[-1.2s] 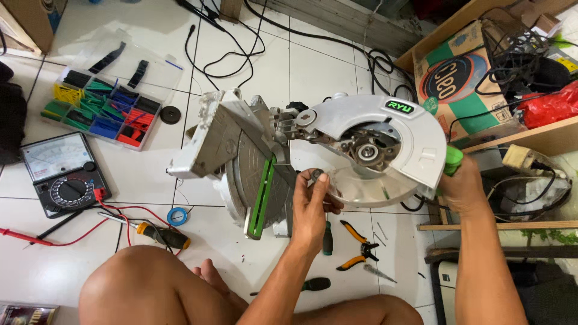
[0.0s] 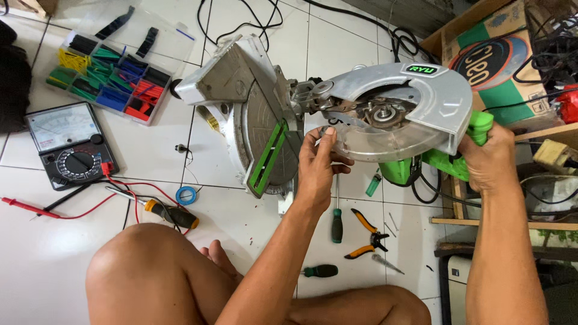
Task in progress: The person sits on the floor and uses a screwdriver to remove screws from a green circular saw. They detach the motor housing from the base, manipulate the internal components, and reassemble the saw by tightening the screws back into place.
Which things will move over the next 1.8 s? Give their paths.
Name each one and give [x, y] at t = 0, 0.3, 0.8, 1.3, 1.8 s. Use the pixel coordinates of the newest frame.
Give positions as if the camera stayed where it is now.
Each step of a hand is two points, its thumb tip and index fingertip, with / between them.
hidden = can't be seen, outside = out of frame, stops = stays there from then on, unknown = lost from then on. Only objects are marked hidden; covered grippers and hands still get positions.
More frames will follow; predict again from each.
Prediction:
green and silver miter saw: [330, 122] [328, 120] [326, 123] [328, 129] [334, 139]
left hand: [331, 132]/[331, 134] [328, 131]/[329, 132] [329, 135]/[328, 134] [329, 143]/[331, 143] [334, 163]/[335, 158]
right hand: [452, 130]/[463, 133] [450, 130]/[457, 118] [449, 134]/[460, 126] [450, 143]/[459, 134] [458, 171]/[462, 152]

